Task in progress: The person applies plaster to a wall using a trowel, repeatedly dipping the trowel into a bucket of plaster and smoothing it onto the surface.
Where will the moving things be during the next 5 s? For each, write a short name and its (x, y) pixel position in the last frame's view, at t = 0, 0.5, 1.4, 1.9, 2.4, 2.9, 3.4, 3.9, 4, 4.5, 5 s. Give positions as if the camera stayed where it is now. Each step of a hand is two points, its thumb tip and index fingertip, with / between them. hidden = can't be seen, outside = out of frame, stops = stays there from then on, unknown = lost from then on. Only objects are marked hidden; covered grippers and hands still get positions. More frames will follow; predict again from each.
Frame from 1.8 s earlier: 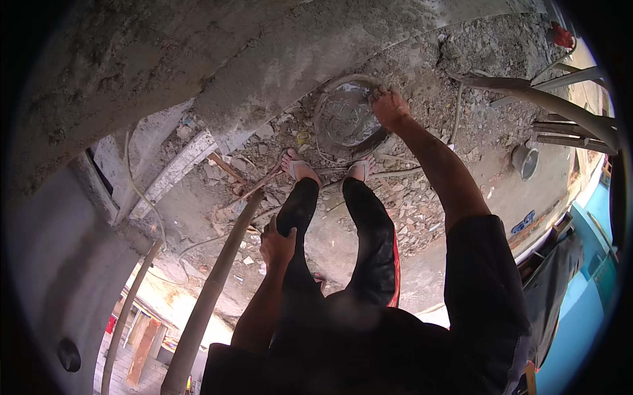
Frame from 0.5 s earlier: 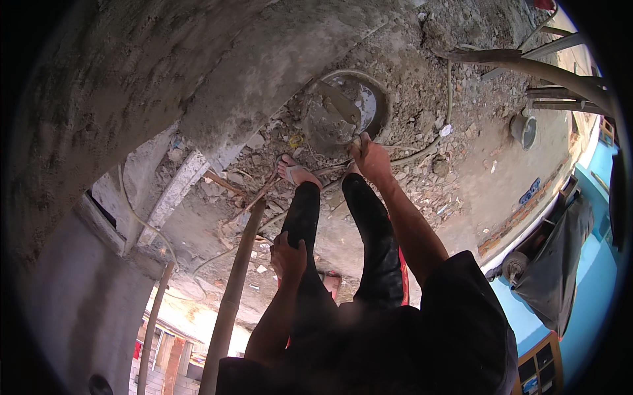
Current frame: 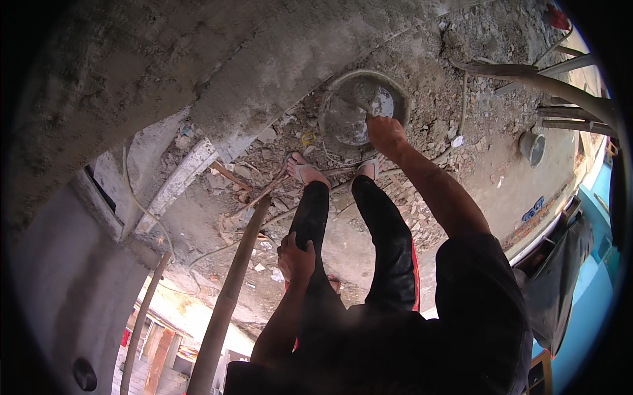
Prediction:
pointed metal trowel with wooden handle: (360, 109) (389, 131) (461, 40) (463, 23) outside (373, 28) (354, 76) (351, 66) (338, 54) (347, 71) (386, 83)
plaster-coated bucket with wire handle: (363, 113) (363, 113) (363, 113) (363, 113) (361, 116) (361, 99) (363, 104) (364, 99) (367, 100) (367, 101) (363, 94)
left hand: (309, 243)/(293, 234) (322, 230)/(305, 219) (418, 191)/(398, 198) (429, 187)/(420, 191) (350, 168)/(345, 157) (347, 146)/(339, 134) (349, 144)/(341, 129) (355, 135)/(347, 122) (357, 134)/(349, 123) (360, 138)/(352, 127) (357, 131)/(346, 123)
right hand: (371, 128)/(375, 131) (407, 161)/(411, 157) (489, 59)/(489, 49) (494, 43)/(493, 35) outside (412, 22)/(400, 11) (378, 63)/(374, 55) (381, 45)/(374, 39) (363, 36)/(355, 33) (381, 54)/(371, 45) (404, 65)/(397, 56)

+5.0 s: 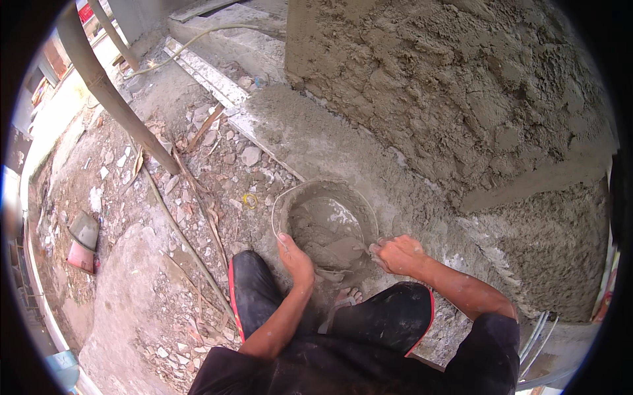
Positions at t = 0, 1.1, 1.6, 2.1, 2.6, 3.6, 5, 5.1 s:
pointed metal trowel with wooden handle: (346, 251) (336, 237) (268, 196) (331, 68) (320, 86) (330, 221) (370, 121) (365, 126)
plaster-coated bucket with wire handle: (326, 228) (300, 238) stops
left hand: (283, 233)/(284, 227) (240, 236)/(230, 229) (256, 253)/(239, 249) (252, 260)/(237, 256) (251, 256)/(236, 252) stops
right hand: (376, 258)/(380, 249) (365, 259)/(372, 248) (304, 206)/(310, 195) (353, 90)/(366, 98) (334, 108)/(339, 105) (358, 240)/(365, 231) (384, 152)/(391, 146) (380, 153)/(388, 146)

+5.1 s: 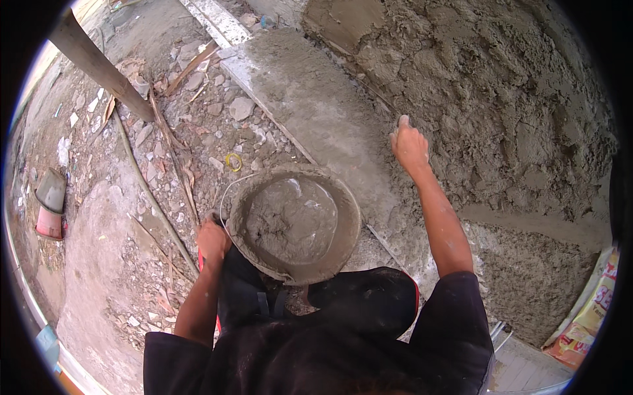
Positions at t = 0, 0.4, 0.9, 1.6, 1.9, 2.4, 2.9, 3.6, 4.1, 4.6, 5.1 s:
pointed metal trowel with wooden handle: (381, 101) (376, 55) (409, 116) (313, 193) (312, 235) (304, 232) (445, 115) (458, 115) (321, 192) (311, 238) (304, 239)
left hand: (223, 226)/(212, 221) (213, 226)/(210, 222) (223, 227)/(210, 222) (227, 226)/(212, 218) (231, 224)/(214, 217) (220, 227)/(209, 216) (208, 227)/(206, 221) (209, 224)/(205, 217) (229, 224)/(213, 217) (230, 221)/(213, 217) (225, 227)/(211, 216)
right hand: (392, 136)/(402, 130) (386, 84)/(395, 79) (432, 160)/(436, 154) (350, 222)/(354, 212) (338, 252)/(343, 241) (343, 243)/(352, 232) (454, 157)/(457, 162) (455, 149)/(463, 150) (354, 220)/(362, 211) (341, 262)/(346, 251) (344, 260)/(349, 247)

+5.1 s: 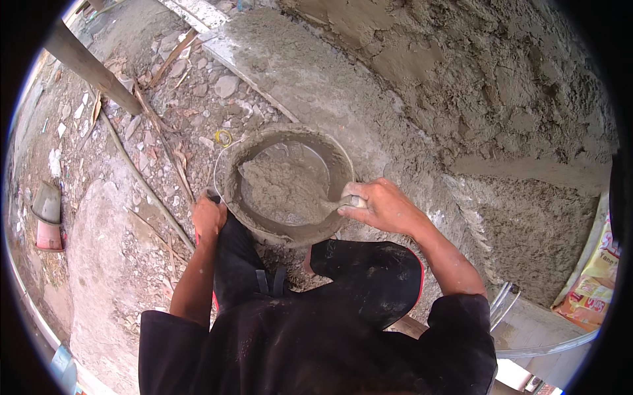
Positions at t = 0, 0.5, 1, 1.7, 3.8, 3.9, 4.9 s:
pointed metal trowel with wooden handle: (302, 194) (419, 35) (362, 62) (466, 58) (357, 64) (355, 61) (342, 146)
left hand: (222, 202)/(208, 193) (208, 204)/(206, 200) (207, 203)/(202, 198) (213, 198)/(204, 200) (227, 212)/(203, 195) (226, 213)/(203, 195) (225, 162)/(250, 156)
right hand: (344, 211)/(348, 199) (440, 74)/(440, 85) (369, 85)/(379, 89) (468, 84)/(470, 103) (367, 93)/(376, 91) (365, 89)/(374, 85) (385, 169)/(390, 164)

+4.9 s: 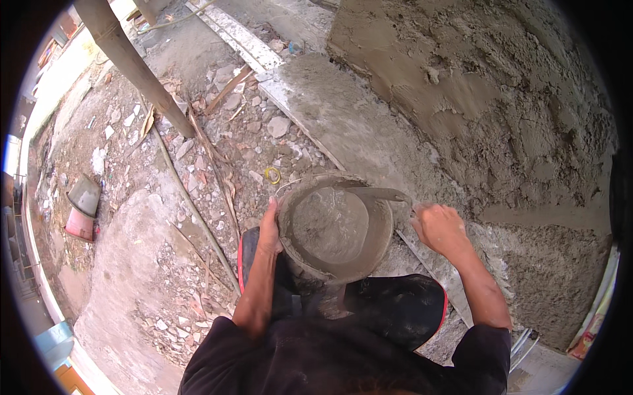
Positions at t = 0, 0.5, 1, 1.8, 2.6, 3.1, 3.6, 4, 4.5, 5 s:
pointed metal trowel with wooden handle: (382, 195) (373, 226) (361, 231) (499, 59) (495, 74) (441, 75) (491, 38) (482, 127) (361, 251) (356, 207)
plaster-coated bucket with wire handle: (334, 227) (361, 228) (356, 227) (330, 226) (330, 226) (330, 226) (330, 226) (331, 224) (360, 230) (333, 228)
left hand: (274, 198)/(297, 195) (313, 200)/(328, 198) (300, 197)/(319, 196) (258, 226)/(245, 217) (262, 238)/(250, 223) (268, 236)/(254, 223) (262, 219)/(257, 218) (271, 206)/(297, 200) (312, 209)/(332, 204) (256, 208)/(277, 202)
right hand: (418, 218)/(423, 213) (386, 249)/(394, 243) (388, 252)/(395, 245) (510, 104)/(507, 115) (500, 109)/(503, 114) (459, 120)/(470, 120) (498, 71)/(500, 79) (504, 182)/(505, 172) (379, 270)/(386, 264) (385, 233)/(393, 222)

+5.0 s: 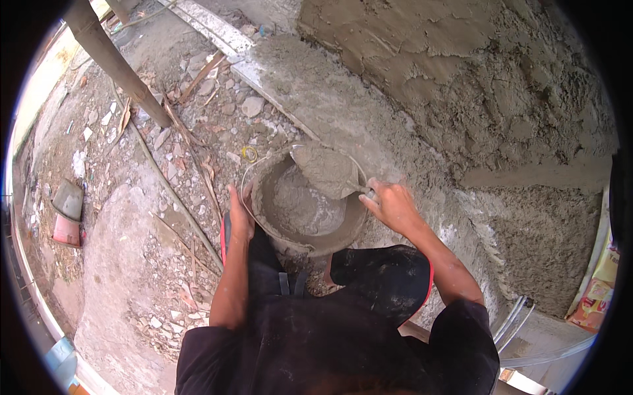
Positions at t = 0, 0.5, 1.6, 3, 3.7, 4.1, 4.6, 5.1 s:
pointed metal trowel with wooden handle: (334, 174) outside outside (393, 8) (511, 38) (353, 177) (341, 176) (347, 205)
plaster-coated bucket with wire handle: (308, 198) (308, 198) (308, 198) (308, 198) (308, 198) (335, 199) (350, 200) (347, 202)
left hand: (235, 185)/(256, 179) (253, 205)/(236, 201) (249, 202)/(235, 203) (249, 201)/(235, 205) (244, 193)/(248, 191) (274, 184)/(289, 182) (295, 184)/(304, 180) (299, 196)/(301, 186)
right hand: (365, 198)/(373, 187) (419, 5)/(427, 19) outside/(446, 2) (396, 35)/(405, 43) (513, 60)/(520, 70) (380, 201)/(388, 193) (364, 198)/(368, 192) (367, 220)/(376, 215)

